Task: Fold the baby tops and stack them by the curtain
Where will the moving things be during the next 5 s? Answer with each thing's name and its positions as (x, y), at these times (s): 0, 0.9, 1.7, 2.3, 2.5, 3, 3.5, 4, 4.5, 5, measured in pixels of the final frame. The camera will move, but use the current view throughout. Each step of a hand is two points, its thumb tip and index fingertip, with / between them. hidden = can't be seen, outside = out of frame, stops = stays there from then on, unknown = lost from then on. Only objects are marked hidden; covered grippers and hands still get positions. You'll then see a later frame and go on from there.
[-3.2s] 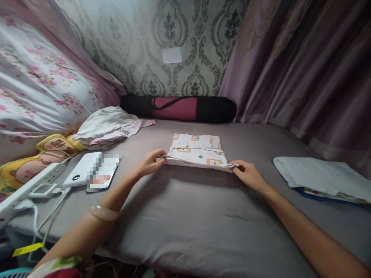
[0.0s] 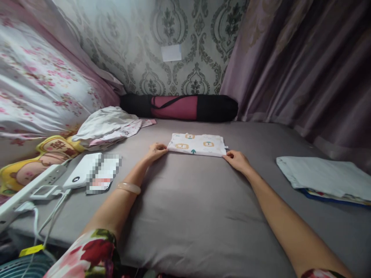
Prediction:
right hand: (224, 156)/(225, 157) (197, 144)/(196, 137) (197, 145)/(196, 141) (200, 142)/(197, 137) (198, 139)/(197, 132) (196, 142)/(196, 136) (200, 141)/(202, 136) (204, 138)/(206, 133) (204, 139)/(207, 134) (207, 140)/(210, 136)

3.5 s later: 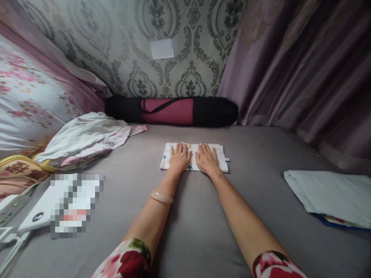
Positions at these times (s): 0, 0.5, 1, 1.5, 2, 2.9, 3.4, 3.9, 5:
left hand: (191, 152)/(185, 145) (186, 148)/(180, 142) (184, 148)/(180, 142) (180, 150)/(175, 144) (175, 149)/(171, 144) (166, 148)/(164, 148) (167, 155)/(166, 154) (166, 152)/(166, 152) (160, 144)/(162, 145)
right hand: (197, 153)/(199, 145) (201, 150)/(204, 142) (202, 150)/(204, 143) (205, 151)/(208, 145) (211, 152)/(215, 146) (202, 151)/(205, 144) (193, 150)/(196, 144) (184, 150)/(188, 143) (162, 153)/(167, 145)

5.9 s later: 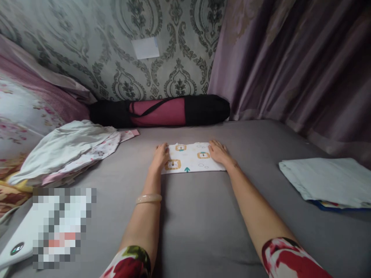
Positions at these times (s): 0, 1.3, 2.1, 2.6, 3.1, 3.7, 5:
white baby top with orange lion print: (192, 158) (198, 145) (199, 182) stops
left hand: (167, 149)/(169, 145) (162, 143)/(166, 140) (180, 180)/(184, 170) (194, 173)/(191, 163) (188, 173)/(182, 162) (178, 173)/(172, 164) (166, 178)/(167, 168)
right hand: (209, 146)/(207, 143) (230, 141)/(228, 138) (216, 177)/(208, 166) (197, 175)/(194, 163) (203, 172)/(201, 159) (211, 171)/(209, 159) (213, 167)/(213, 157)

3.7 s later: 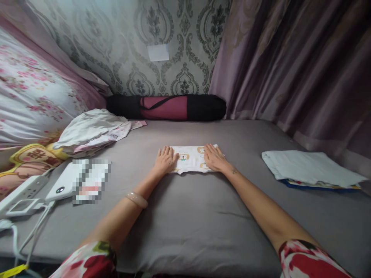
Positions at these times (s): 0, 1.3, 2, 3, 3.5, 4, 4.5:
left hand: (178, 154)/(174, 149) (168, 157)/(169, 151) (167, 156)/(168, 151) (159, 154)/(160, 149) (159, 154)/(160, 149) (157, 150)/(160, 149) (161, 153)/(163, 154)
right hand: (205, 155)/(204, 147) (206, 152)/(208, 146) (194, 153)/(196, 146) (178, 155)/(181, 148) (169, 156)/(173, 148) (161, 158)/(164, 148) (184, 152)/(181, 145)

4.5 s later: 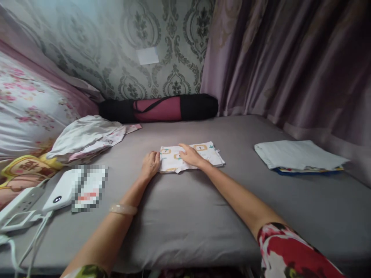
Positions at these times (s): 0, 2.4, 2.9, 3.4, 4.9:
white baby top with orange lion print: (191, 156) (306, 143) (299, 152) (291, 154) hidden
left hand: (158, 154)/(160, 155) (279, 140)/(276, 133) (283, 150)/(275, 145) (276, 158)/(269, 152) (169, 152)/(170, 151)
right hand: (180, 151)/(177, 144) (345, 143)/(334, 137) (343, 151)/(330, 143) (335, 159)/(326, 153) (224, 152)/(223, 145)

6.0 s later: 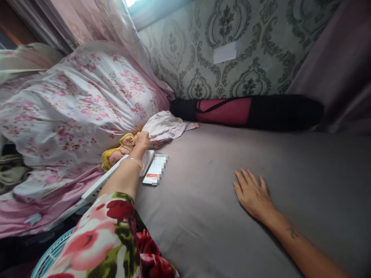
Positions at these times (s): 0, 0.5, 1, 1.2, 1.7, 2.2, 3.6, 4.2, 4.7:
pale pink long-sleeved baby top: (161, 125) (164, 123) (195, 127) (218, 136) (251, 146) (278, 195) (288, 179) (284, 188) (277, 184)
right hand: (236, 183)/(234, 172) (236, 183)/(235, 172) (237, 182)/(237, 171) (249, 171)/(258, 156) outside/(349, 150) unknown

